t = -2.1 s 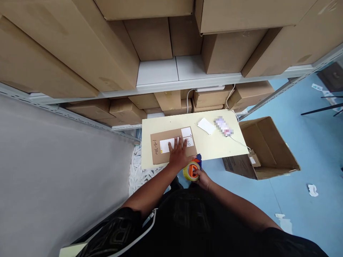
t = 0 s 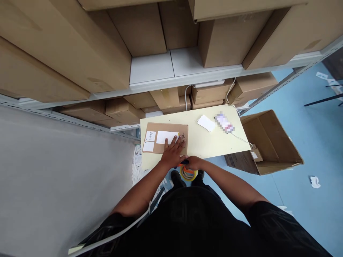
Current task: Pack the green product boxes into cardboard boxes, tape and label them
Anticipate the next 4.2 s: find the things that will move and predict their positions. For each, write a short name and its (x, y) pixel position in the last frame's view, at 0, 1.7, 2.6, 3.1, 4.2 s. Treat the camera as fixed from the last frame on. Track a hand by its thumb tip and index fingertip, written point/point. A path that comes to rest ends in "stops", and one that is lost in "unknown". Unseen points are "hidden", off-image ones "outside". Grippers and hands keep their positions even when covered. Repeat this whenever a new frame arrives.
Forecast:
taped cardboard box with handwriting: (166, 138) (165, 144) (172, 140) stops
left hand: (186, 155)/(186, 140) (149, 156)/(150, 147) (153, 147)/(153, 142) stops

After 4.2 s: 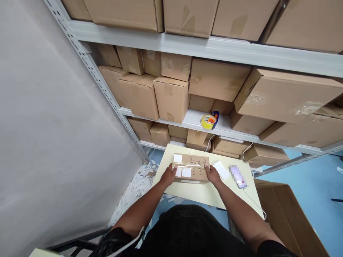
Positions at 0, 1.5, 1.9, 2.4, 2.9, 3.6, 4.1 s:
taped cardboard box with handwriting: (191, 168) (191, 167) (191, 167) (191, 168) (191, 168) (191, 168) (185, 173)
right hand: (205, 164)/(205, 167) (205, 164)/(205, 167) (205, 164)/(205, 166) (205, 164)/(205, 167) (205, 165)/(205, 166) (208, 164)/(205, 165) (202, 161)/(196, 160)

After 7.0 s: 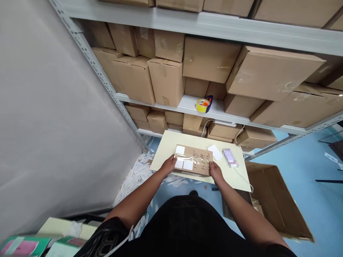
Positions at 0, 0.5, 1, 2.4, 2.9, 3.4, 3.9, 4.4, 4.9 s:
taped cardboard box with handwriting: (193, 161) (196, 156) stops
left hand: (177, 157)/(178, 155) (182, 144)/(180, 143) (191, 142)/(190, 138) (189, 145)/(189, 140) (189, 145)/(189, 140) (189, 145)/(188, 139) (192, 143)/(194, 141) (189, 146)/(191, 144) (196, 145)/(197, 143)

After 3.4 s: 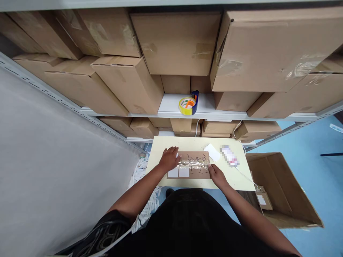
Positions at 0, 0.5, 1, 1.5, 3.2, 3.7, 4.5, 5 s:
folded strip of white labels: (212, 153) (211, 151) (211, 150) (216, 149) (221, 147) (224, 143) (221, 145) (220, 148)
left hand: (180, 155)/(179, 148) (182, 156)/(184, 152) (178, 162)/(180, 157) (186, 159)/(188, 154) (217, 137)/(217, 138) (213, 141)/(216, 141) (213, 152)/(216, 151) (216, 141)/(216, 141)
right hand: (209, 165)/(208, 169) (214, 159)/(217, 155) (215, 160)/(215, 158) (224, 150)/(223, 151) (226, 140)/(221, 139) (230, 137)/(230, 141) (227, 139)/(228, 140) (225, 144)/(223, 143)

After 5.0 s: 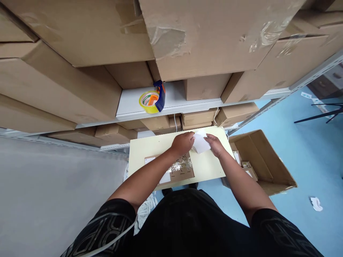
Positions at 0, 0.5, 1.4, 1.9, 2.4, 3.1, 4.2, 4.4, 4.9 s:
folded strip of white labels: (200, 143) (204, 141) (204, 148) (203, 144) (200, 142) (199, 134) (197, 136) (198, 138) (199, 146)
single white label: hidden hidden hidden hidden hidden hidden (220, 147) (220, 147) (211, 146)
left hand: (193, 138)/(194, 138) (195, 141)/(198, 140) (204, 142)/(199, 143) (204, 140)/(200, 142) (204, 140)/(200, 142) (202, 138)/(200, 139) (198, 142)/(197, 139) (198, 142)/(196, 139) (198, 145)/(197, 142)
right hand: (204, 139)/(202, 137) (207, 139)/(206, 137) (207, 138)/(207, 136) (208, 147)/(210, 152) (205, 149)/(211, 145) (202, 149)/(204, 144) (224, 136)/(223, 140) (225, 137)/(225, 140) (216, 140)/(218, 137)

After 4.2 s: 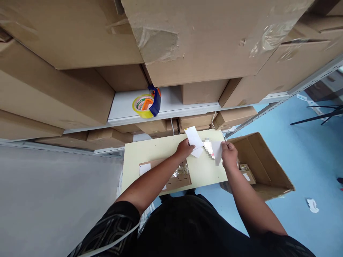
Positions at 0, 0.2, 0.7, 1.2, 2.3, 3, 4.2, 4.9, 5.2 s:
folded strip of white labels: (194, 141) (195, 143) (196, 153) hidden hidden (171, 165) (188, 157) stops
single white label: (218, 152) (218, 152) (209, 153) (175, 172) (135, 190) (118, 196) (138, 192) (129, 198) (131, 201)
left hand: (195, 147)/(194, 144) (196, 148)/(194, 144) (195, 152)/(194, 148) (162, 170)/(164, 169) (126, 202)/(129, 204) (126, 195)/(131, 192) (137, 193)/(138, 195) (127, 197)/(130, 198) (126, 200)/(128, 202)
right hand: (222, 142)/(221, 145) (223, 143)/(223, 145) (213, 146)/(216, 143) (176, 159)/(179, 152) (149, 184)/(153, 172) (146, 190)/(149, 183) (139, 196)/(141, 191) (129, 198)/(128, 197) (131, 193)/(131, 194)

